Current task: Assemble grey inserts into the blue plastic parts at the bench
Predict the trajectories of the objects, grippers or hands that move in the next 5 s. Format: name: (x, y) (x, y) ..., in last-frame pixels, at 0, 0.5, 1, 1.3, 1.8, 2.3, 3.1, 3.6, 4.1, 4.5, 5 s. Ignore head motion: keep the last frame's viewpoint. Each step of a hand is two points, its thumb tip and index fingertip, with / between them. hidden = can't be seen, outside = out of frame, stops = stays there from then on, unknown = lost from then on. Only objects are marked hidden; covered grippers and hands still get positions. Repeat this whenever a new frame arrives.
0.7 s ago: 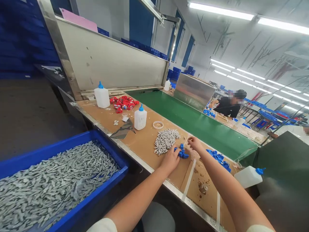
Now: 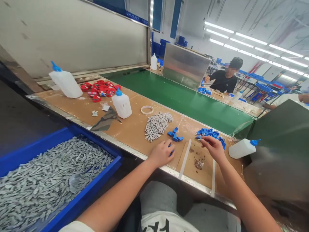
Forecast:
blue plastic part: hidden (188, 134) (202, 135) (201, 138) (202, 139) (202, 142) (201, 149) (201, 149) (203, 145) (204, 141) (195, 146)
grey plastic insert: (199, 140) (202, 160) (206, 155) (211, 144) (202, 160) (210, 148) (206, 145) (206, 146) (208, 144) (210, 143) (200, 147)
left hand: (172, 152)/(173, 151) (191, 127)/(190, 128) (205, 138)/(205, 138) (206, 141)/(206, 141) (206, 140)/(204, 139) (203, 143)/(203, 142) (201, 150)/(200, 148) (201, 151)/(199, 148) (201, 151)/(200, 148) (210, 144)/(205, 143) (200, 126)/(193, 130)
right hand: (202, 140)/(200, 139) (209, 164)/(203, 162) (210, 157)/(207, 157) (214, 143)/(212, 143) (206, 161)/(205, 162) (213, 149)/(212, 148) (210, 147)/(208, 146) (208, 147)/(208, 148) (204, 147)/(204, 149) (213, 142)/(211, 146) (202, 147)/(202, 153)

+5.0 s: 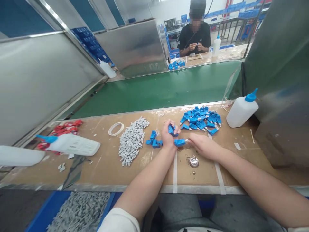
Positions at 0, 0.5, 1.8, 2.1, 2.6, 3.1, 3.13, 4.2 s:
blue plastic part: (171, 130) (174, 133) hidden hidden hidden (183, 133) (184, 133) (189, 127)
grey plastic insert: hidden hidden (146, 120) (176, 133) (192, 160) (198, 136) (196, 135) (194, 127)
left hand: (170, 118)/(169, 125) (176, 123)/(173, 130) (184, 123)/(186, 125) (181, 123)/(187, 121) (185, 123)/(191, 119) (185, 122)/(191, 120) (185, 122)/(190, 120) (188, 124)/(185, 128)
right hand: (187, 140)/(192, 145) (188, 142)/(193, 147) (147, 120)/(148, 121) (180, 133)/(179, 132) (197, 163)/(195, 162) (199, 137)/(202, 138) (198, 135)/(201, 135) (194, 127)/(196, 129)

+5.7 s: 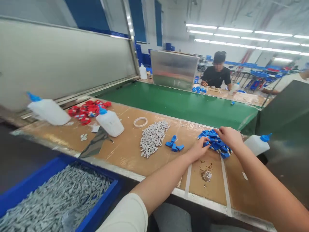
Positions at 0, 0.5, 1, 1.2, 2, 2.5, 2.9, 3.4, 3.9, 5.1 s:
blue plastic part: hidden hidden hidden hidden (201, 138) (206, 140) (207, 147) (207, 148) (207, 150) (198, 157)
grey plastic insert: hidden hidden (205, 145) (223, 159) (210, 170) (208, 172) (217, 155) (213, 148) (212, 151) (203, 158)
left hand: (209, 146)/(210, 142) (209, 146)/(210, 143) (212, 141)/(211, 140) (208, 135)/(207, 138) (208, 135)/(204, 138) (211, 141)/(211, 140) (214, 150)/(212, 148) (210, 150)/(209, 148) (206, 152)/(207, 149) (203, 136)/(207, 140)
right hand: (212, 130)/(216, 136) (165, 139)/(165, 137) (202, 147)/(202, 144) (222, 163)/(222, 162) (213, 173)/(210, 171) (211, 173)/(208, 171) (219, 156)/(217, 154) (214, 149)/(214, 148) (212, 152)/(211, 154) (203, 157)/(205, 164)

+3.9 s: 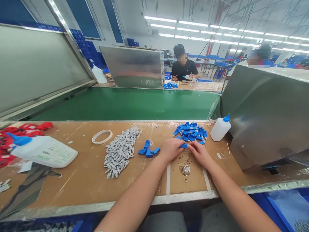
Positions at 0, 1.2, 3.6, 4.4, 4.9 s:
blue plastic part: (183, 146) (176, 156) hidden hidden hidden
grey plastic insert: (188, 145) (182, 155) hidden hidden hidden
blue plastic part: hidden (176, 145) (177, 136) (181, 138) (186, 143)
grey plastic insert: hidden hidden (167, 144) (185, 170) (194, 141)
left hand: (184, 148)/(185, 145) (174, 134)/(180, 137) (183, 135)/(181, 132) (188, 140)/(188, 134) (192, 147)/(190, 142)
right hand: (188, 146)/(188, 149) (181, 155)/(185, 160) (167, 146)/(166, 145) (187, 171)/(188, 172) (196, 139)/(194, 140)

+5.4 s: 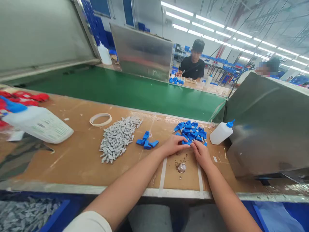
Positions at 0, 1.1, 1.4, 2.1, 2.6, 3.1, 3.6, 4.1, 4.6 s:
handful of blue plastic parts: (146, 141) (146, 141) (146, 141) (150, 140) (163, 131) (168, 134) (173, 136) (179, 140) (180, 141)
blue plastic part: (185, 142) (179, 150) (180, 150) (196, 140) hidden hidden hidden hidden hidden
grey plastic insert: (191, 144) (184, 150) (185, 150) hidden hidden hidden hidden hidden hidden
grey plastic insert: hidden hidden hidden hidden hidden (137, 136) (157, 137) (193, 163) (184, 166)
left hand: (190, 146)/(188, 145) (184, 132)/(188, 139) (186, 134)/(189, 139) (156, 143)/(152, 137) (163, 121)/(165, 124) unknown
right hand: (191, 143)/(192, 149) (184, 150)/(186, 156) (184, 150)/(186, 155) (195, 138)/(190, 144) (191, 143)/(189, 149) (136, 136)/(142, 136) (155, 141)/(156, 140) (193, 164)/(192, 164) (187, 167)/(183, 169)

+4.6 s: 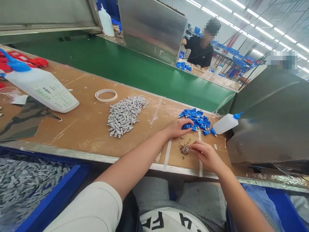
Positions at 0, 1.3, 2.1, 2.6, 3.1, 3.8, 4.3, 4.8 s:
handful of blue plastic parts: (186, 126) hidden (171, 116) (171, 119) (166, 113) (174, 115) (179, 117) (186, 124)
blue plastic part: (187, 126) (186, 133) (173, 134) (175, 134) (175, 128) hidden hidden hidden
grey plastic insert: (188, 148) (189, 132) (180, 134) (181, 134) (181, 127) hidden hidden hidden
grey plastic insert: hidden hidden hidden hidden hidden (143, 101) (176, 96) (200, 141)
left hand: (191, 129)/(193, 127) (183, 134)/(187, 131) (172, 108)/(175, 111) (174, 111)/(175, 113) (165, 107)/(168, 109) unknown
right hand: (192, 149)/(187, 151) (189, 134)/(189, 133) (180, 135)/(185, 139) (180, 135)/(185, 139) (181, 126)/(185, 131) (148, 105)/(145, 103) (173, 98)/(174, 96) (201, 143)/(201, 142)

